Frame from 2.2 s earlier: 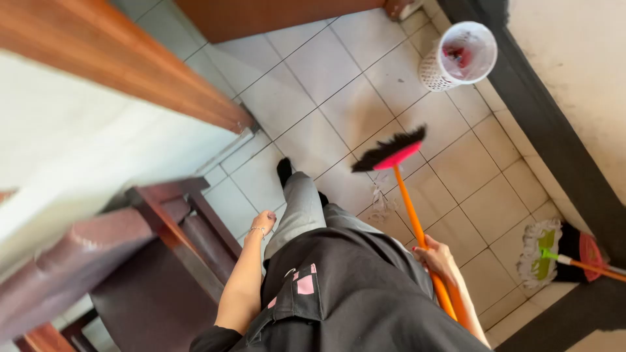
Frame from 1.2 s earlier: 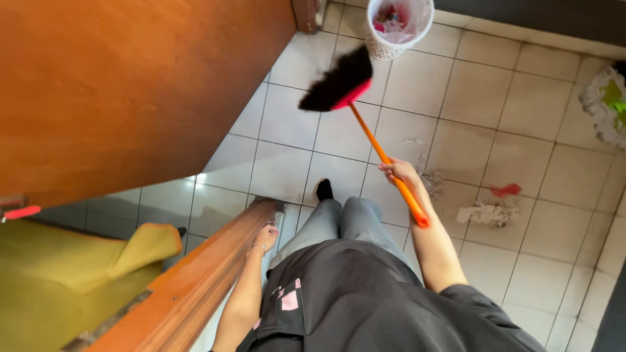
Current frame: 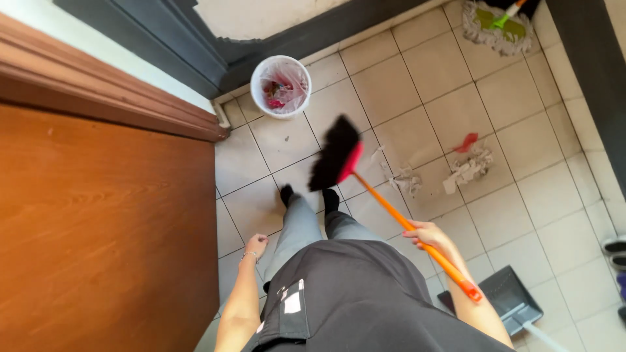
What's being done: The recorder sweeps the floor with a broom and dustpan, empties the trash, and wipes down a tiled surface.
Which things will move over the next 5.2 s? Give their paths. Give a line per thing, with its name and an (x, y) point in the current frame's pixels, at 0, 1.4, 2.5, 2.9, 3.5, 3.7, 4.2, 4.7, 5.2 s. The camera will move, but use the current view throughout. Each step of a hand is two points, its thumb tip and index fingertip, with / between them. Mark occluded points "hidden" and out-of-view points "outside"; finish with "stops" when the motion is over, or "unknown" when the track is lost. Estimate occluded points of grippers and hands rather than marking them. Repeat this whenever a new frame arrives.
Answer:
broom with orange handle and black bristles: (367, 186) (378, 122) (360, 74) (327, 85) (321, 76) (294, 88) (289, 66) (298, 65) (280, 84)
left hand: (268, 238)/(266, 237) (243, 149)/(242, 150) (255, 126)/(254, 128) (269, 119)/(268, 119) (303, 94)/(304, 86) (359, 90)/(369, 73) (377, 160)/(389, 143) (342, 148)/(345, 140) (358, 178)/(372, 171)
right hand: (404, 235)/(406, 221) (376, 197)/(390, 183) (379, 132)/(387, 116) (377, 130)/(368, 113) (358, 120)/(359, 112) (334, 118)/(332, 108) (332, 130)/(331, 112) (319, 120)/(330, 121) (310, 126)/(307, 126)

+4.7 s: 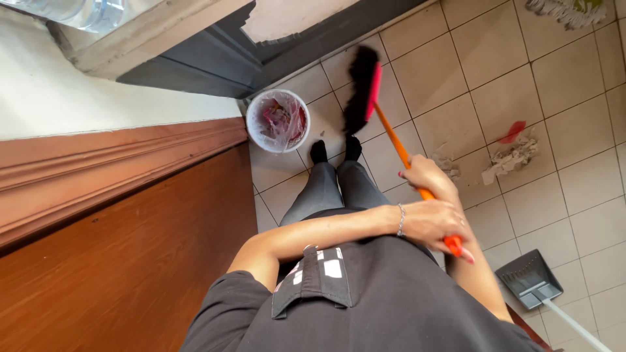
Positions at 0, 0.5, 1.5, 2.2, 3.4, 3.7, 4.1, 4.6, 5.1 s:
broom with orange handle and black bristles: (385, 123) (367, 147) (407, 242) (458, 195) (511, 73) (576, 62) outside outside outside
left hand: (461, 256)/(459, 240) (481, 292)/(495, 285) outside/(589, 336) (533, 327)/(510, 303) (579, 179)/(549, 163) outside/(603, 139) outside/(623, 113) outside outside
right hand: (401, 174)/(410, 170) (389, 177)/(383, 173) (424, 249)/(417, 245) (438, 204)/(438, 203) (465, 116)/(460, 116) (502, 106)/(501, 106) (496, 61)/(490, 56) (594, 63)/(590, 66) (607, 4)/(599, 2)

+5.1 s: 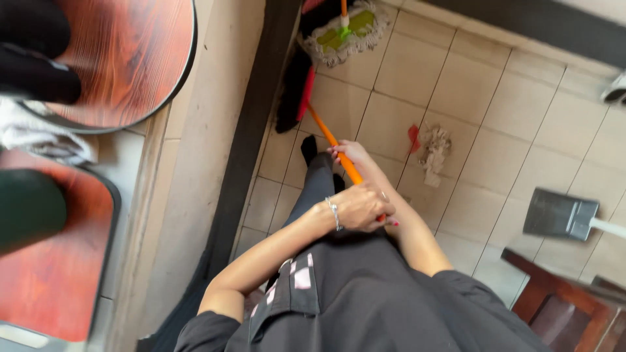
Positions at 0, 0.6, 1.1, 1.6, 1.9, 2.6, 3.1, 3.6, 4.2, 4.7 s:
broom with orange handle and black bristles: (318, 120) (421, 77) (429, 10) (494, 40) (523, 2) outside outside outside outside outside
left hand: (392, 227)/(380, 220) (418, 145)/(392, 137) (486, 86)/(480, 80) (547, 88)/(526, 84) outside/(604, 68) outside outside outside outside outside
right hand: (335, 146)/(331, 143) (397, 114)/(399, 115) (418, 60)/(411, 61) (457, 93)/(448, 92) (475, 75)/(470, 75) (453, 34)/(449, 34) (485, 43)/(484, 44) (499, 14)/(499, 16) (559, 36)/(555, 40) (536, 61)/(532, 61)

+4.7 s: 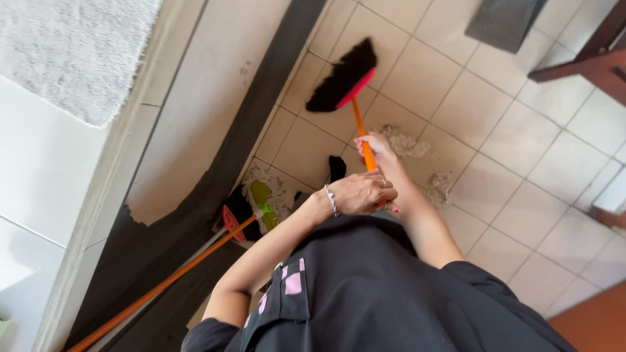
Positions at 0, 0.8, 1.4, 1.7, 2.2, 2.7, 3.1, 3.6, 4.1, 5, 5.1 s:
broom with orange handle and black bristles: (357, 112) (388, 30) (436, 37) (489, 29) outside (610, 19) outside outside (614, 67) (582, 186) (557, 210)
gray dustpan with white handle: (505, 22) (505, 22) (505, 22) (505, 22) (505, 22) (505, 22) (505, 22) (505, 22) outside outside outside
left hand: (395, 212)/(382, 202) (447, 164)/(446, 151) (434, 72)/(438, 63) (494, 49)/(491, 39) (572, 37)/(575, 28) outside outside outside outside outside outside
right hand: (358, 137)/(356, 138) (390, 83)/(385, 78) (409, 92)/(403, 91) (443, 92)/(437, 90) (496, 45)/(494, 42) (511, 80)/(509, 79) (558, 37)/(555, 33) outside (586, 69)/(573, 76) (542, 161)/(550, 188) (521, 189)/(526, 211)

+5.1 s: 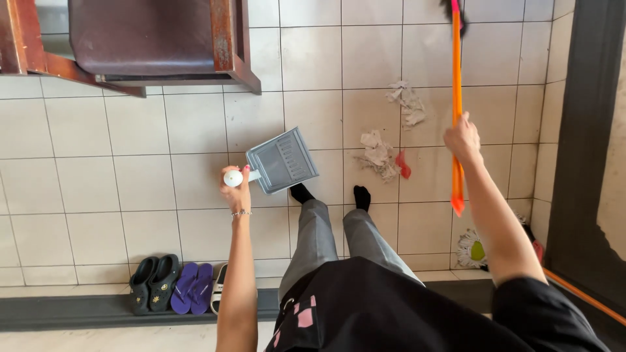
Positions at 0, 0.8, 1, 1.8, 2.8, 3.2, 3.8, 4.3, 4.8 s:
broom with orange handle and black bristles: (457, 83) (450, 201) (492, 211) (448, 197) (459, 239) (413, 259) (394, 278) (475, 223) (413, 230)
gray dustpan with white handle: (281, 161) (353, 192) (357, 195) (355, 206) (344, 213) (343, 211) (335, 204) stops
large clump of crumpled white paper: (377, 155) (387, 166) (381, 160) (381, 160) (381, 160) (375, 199) (360, 207) (348, 213) (348, 213)
left hand: (247, 168)/(239, 171) (329, 191)/(324, 191) (332, 191)/(325, 191) (347, 204)/(338, 197) (349, 202)/(341, 191) (347, 202)/(339, 191) (335, 202)/(327, 191) (330, 204)/(323, 193) (327, 211)/(320, 203)
right hand: (453, 130)/(471, 111) (485, 259)/(480, 239) (529, 288)/(528, 260) (462, 251)/(462, 234) (451, 290)/(456, 280) (421, 322)/(423, 303) outside/(424, 331) (494, 296)/(496, 269) (438, 287)/(434, 268)

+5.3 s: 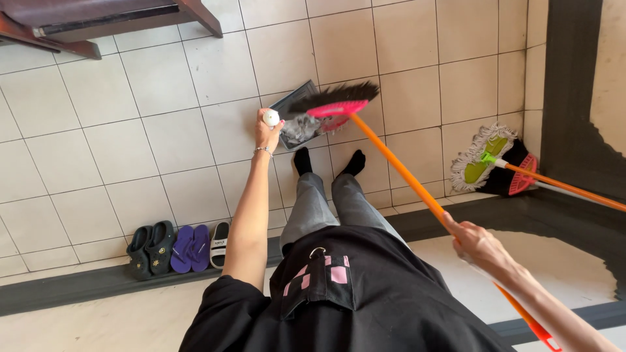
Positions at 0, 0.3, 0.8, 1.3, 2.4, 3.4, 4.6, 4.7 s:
broom with orange handle and black bristles: (393, 160) (403, 126) (360, 169) (363, 164) (379, 185) (376, 163) (341, 192) (343, 191)
gray dustpan with white handle: (296, 116) (291, 116) (282, 115) (274, 116) (266, 120) (252, 131) (259, 146) (260, 148)
large clump of crumpled white paper: (301, 127) (299, 128) (284, 137) (284, 131) (279, 132) (260, 139) (270, 157) (270, 155)
red scrap of wrapper: (334, 124) (312, 141) stops
left hand: (283, 122)/(273, 114) (278, 120)/(267, 112) (271, 121)/(259, 113) (263, 121)/(251, 113) (255, 138)/(246, 130) (239, 147)/(230, 140) (232, 156)/(220, 149) (231, 159)/(219, 152)
right hand: (456, 239)/(443, 212) (441, 191)/(437, 168) (422, 236)/(407, 211) (419, 240)/(412, 210) (396, 240)/(400, 224) (400, 225)/(402, 204) (387, 244)/(380, 229) (400, 256)/(392, 229)

